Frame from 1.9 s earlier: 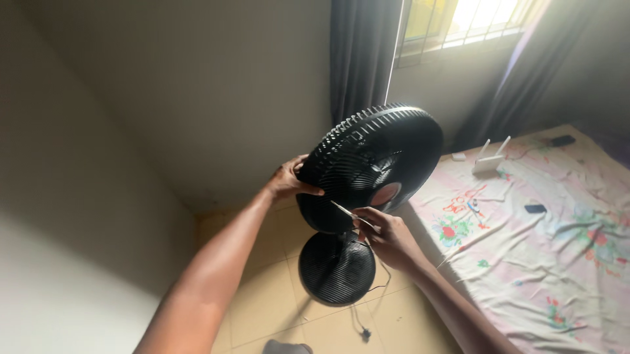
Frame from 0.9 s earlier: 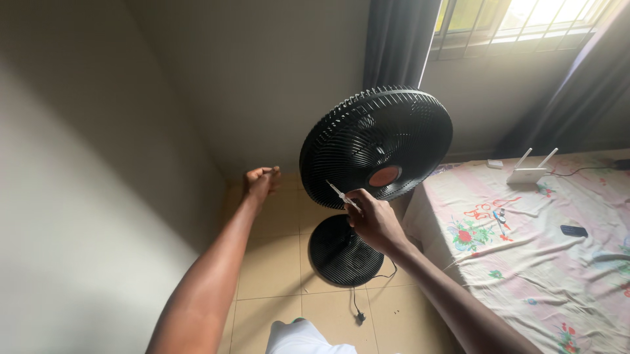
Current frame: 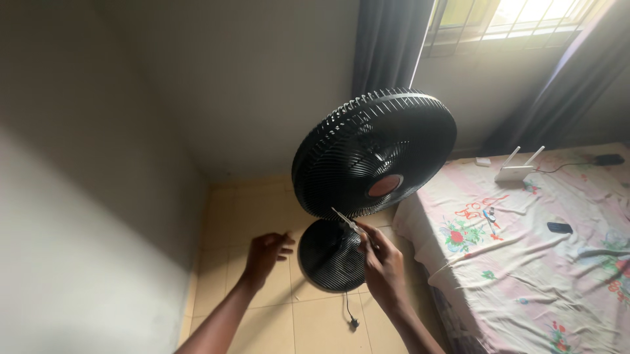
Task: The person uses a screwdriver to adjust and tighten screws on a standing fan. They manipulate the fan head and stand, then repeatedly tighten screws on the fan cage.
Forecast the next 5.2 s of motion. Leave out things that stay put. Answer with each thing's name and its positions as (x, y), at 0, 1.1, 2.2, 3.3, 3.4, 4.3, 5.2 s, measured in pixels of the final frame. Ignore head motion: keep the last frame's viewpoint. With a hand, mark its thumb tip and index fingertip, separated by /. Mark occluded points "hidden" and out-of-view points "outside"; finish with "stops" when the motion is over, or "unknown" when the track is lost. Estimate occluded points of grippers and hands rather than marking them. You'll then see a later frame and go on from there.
black standing fan: (375, 162) (375, 162) (375, 162) (375, 162) (375, 162) (363, 161) (355, 151)
clear-handled screwdriver: (350, 224) (354, 229) (355, 237) (329, 228) (328, 231) (361, 227) (394, 243)
left hand: (288, 233)/(291, 241) (290, 208)/(293, 202) (293, 204)/(293, 196) (293, 203)/(295, 193) (294, 203)/(296, 193) (329, 205)/(304, 190) (327, 197)/(323, 186)
right hand: (363, 234)/(358, 223) (367, 244)/(361, 226) (367, 250)/(362, 236) (335, 236)/(335, 226) (334, 238)/(334, 228) (368, 233)/(366, 226) (398, 251)/(398, 242)

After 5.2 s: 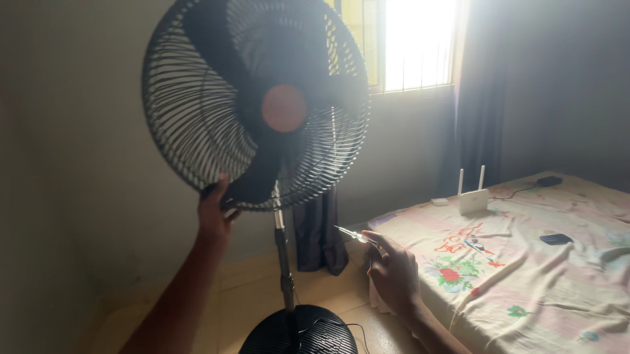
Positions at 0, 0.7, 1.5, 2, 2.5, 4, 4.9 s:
black standing fan: (264, 110) (245, 109) (251, 118) (252, 109) (262, 113) (260, 109) (243, 92)
clear-handled screwdriver: (358, 237) (380, 212) (367, 163) (316, 198) (291, 216) (271, 240) (253, 237)
left hand: (224, 176)/(225, 179) (192, 173)/(209, 182) (206, 189)/(217, 191) (167, 182)/(177, 177) (236, 195)/(202, 180) (199, 183)/(207, 179) (152, 174)/(149, 172)
right hand: (370, 248)/(365, 232) (392, 224)/(388, 211) (381, 182)/(383, 163) (331, 214)/(326, 194) (307, 230)/(303, 209) (295, 254)/(278, 234) (268, 250)/(253, 230)

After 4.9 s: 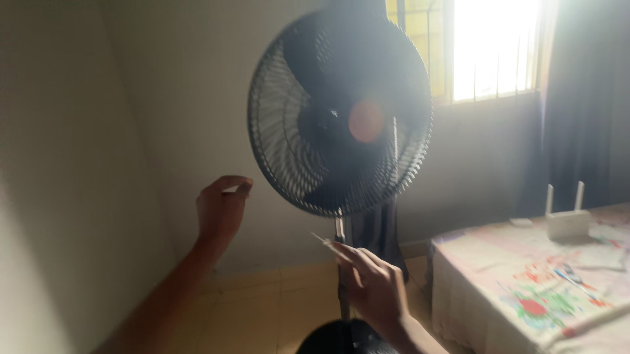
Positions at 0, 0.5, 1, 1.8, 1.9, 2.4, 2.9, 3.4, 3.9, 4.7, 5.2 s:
black standing fan: (345, 120) (345, 120) (345, 120) (310, 107) (304, 110) (299, 116) (295, 118) (293, 120) stops
clear-handled screwdriver: (333, 247) (333, 193) (301, 193) (272, 160) (269, 159) (267, 157) (268, 160) (269, 160) (274, 155) (274, 160) (274, 161)
left hand: (250, 184)/(246, 182) (241, 169)/(239, 166) (255, 177)/(254, 171) (274, 173)/(259, 158) (278, 171)/(259, 157) (281, 170)/(261, 160) (280, 168)/(263, 159) (282, 169)/(263, 159) stops
right hand: (345, 260)/(333, 240) (350, 211)/(344, 188) (313, 208)/(308, 191) (294, 176)/(274, 156) (294, 177)/(270, 157) (296, 167)/(268, 152) (295, 172)/(269, 158) (303, 181)/(271, 164) (299, 173)/(282, 151) (298, 188)/(278, 157) (298, 186)/(277, 158)

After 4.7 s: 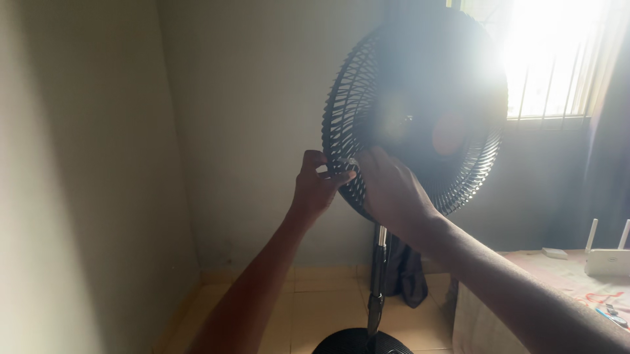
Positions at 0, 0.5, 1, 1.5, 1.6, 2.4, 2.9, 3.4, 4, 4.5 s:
right hand: (372, 193)/(359, 160) (372, 191)/(357, 160) (372, 179)/(362, 164) (371, 189)/(350, 164) (373, 192)/(355, 162) (378, 189)/(358, 160) (377, 192)/(354, 163) (378, 190)/(356, 163) (376, 187)/(361, 165) (364, 183)/(363, 167)

